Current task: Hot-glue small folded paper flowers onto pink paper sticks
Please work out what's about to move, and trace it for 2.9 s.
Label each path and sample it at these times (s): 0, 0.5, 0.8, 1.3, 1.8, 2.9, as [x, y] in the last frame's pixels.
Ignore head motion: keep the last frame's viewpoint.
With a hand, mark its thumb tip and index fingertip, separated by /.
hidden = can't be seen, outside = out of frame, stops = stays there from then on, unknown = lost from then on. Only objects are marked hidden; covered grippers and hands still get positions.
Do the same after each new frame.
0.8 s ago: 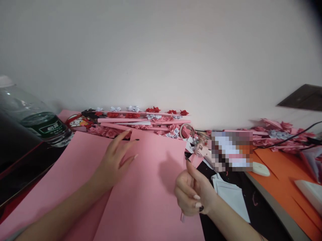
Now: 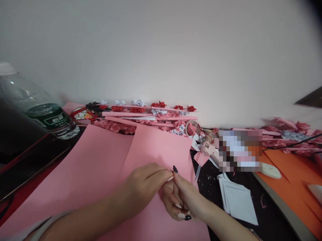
left hand: [166, 181]/[175, 183] [163, 174]/[170, 179] [162, 172]/[166, 174] [165, 176]/[172, 179] [162, 176]/[159, 187] [152, 157]/[153, 161]
right hand: [174, 168]/[175, 202] [172, 167]/[175, 201] [173, 168]/[176, 200] [173, 168]/[174, 199] [170, 169]/[170, 201] [222, 157]/[221, 158]

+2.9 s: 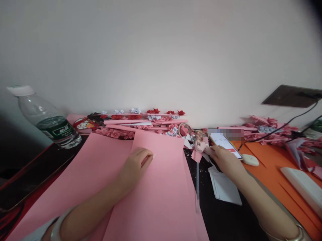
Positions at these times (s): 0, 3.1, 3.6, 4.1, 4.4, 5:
pink paper sheet: [156, 186] [156, 186] [156, 186] [156, 186] [169, 188] [157, 193]
small white paper flower: hidden [102, 178] [144, 167] [183, 156] [184, 155] [187, 154]
right hand: [211, 152]/[210, 153] [118, 180]/[114, 167] [114, 185]/[106, 186] [184, 157]/[179, 154] [186, 156]/[181, 153] [187, 155]/[181, 153]

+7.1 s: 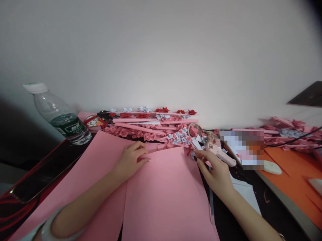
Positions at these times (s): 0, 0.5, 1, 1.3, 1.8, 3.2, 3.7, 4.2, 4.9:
pink paper sheet: [166, 194] [167, 203] [168, 202] [168, 194] [166, 195] [169, 192] [173, 183] [195, 183] [177, 190]
left hand: [149, 157]/[147, 156] [150, 159]/[150, 160] [148, 153]/[143, 146] [155, 160]/[159, 161] [149, 150]/[160, 154] [143, 173]/[161, 170] [152, 164]/[159, 149] [151, 165]/[156, 165] [151, 157]/[156, 159]
right hand: [199, 159]/[195, 153] [190, 167]/[186, 168] [194, 164]/[187, 163] [201, 159]/[197, 164] [192, 177]/[180, 159] [216, 202]/[183, 190] [224, 169]/[217, 155] [245, 186]/[237, 164] [179, 219]/[160, 204]

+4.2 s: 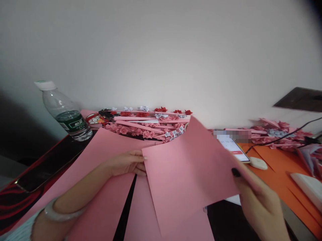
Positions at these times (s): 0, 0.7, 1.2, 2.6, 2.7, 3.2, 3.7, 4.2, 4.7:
pink paper sheet: [189, 174] [173, 180] [172, 179] [170, 179] stops
left hand: [150, 159]/[154, 159] [150, 152]/[154, 154] [149, 152]/[150, 148] [146, 150]/[142, 151] [146, 151]/[144, 148] [146, 150]/[144, 148] [145, 150]/[144, 148] [145, 150]/[144, 148] [145, 148]/[144, 149]
right hand: [231, 174]/[225, 157] [175, 207]/[158, 194] [170, 205]/[154, 192] [165, 214]/[156, 207] [166, 215]/[156, 208] [168, 227]/[157, 220] [167, 230]/[155, 224] stops

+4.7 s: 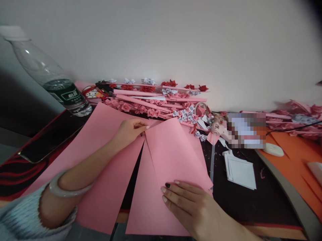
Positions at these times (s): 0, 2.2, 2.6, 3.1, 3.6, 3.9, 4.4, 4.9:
left hand: [150, 127]/[149, 128] [151, 138]/[154, 143] [162, 163]/[158, 139] [165, 178]/[166, 144] [166, 177]/[166, 144] unknown
right hand: [172, 206]/[161, 199] [176, 211]/[162, 201] [176, 207]/[161, 201] [191, 185]/[175, 177] [184, 190]/[172, 176] [181, 192]/[173, 180] [183, 192]/[173, 183] [171, 183]/[171, 158]

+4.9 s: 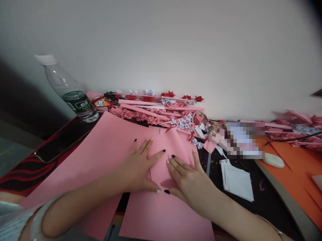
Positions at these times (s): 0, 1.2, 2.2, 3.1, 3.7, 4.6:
pink paper sheet: [171, 169] [175, 171] [175, 169] [184, 173] [173, 163] [173, 170]
right hand: [165, 188]/[167, 163] [198, 199]/[190, 178] [172, 147]/[175, 134] [197, 148]/[203, 156] [192, 146]/[191, 151] [198, 151]/[191, 152]

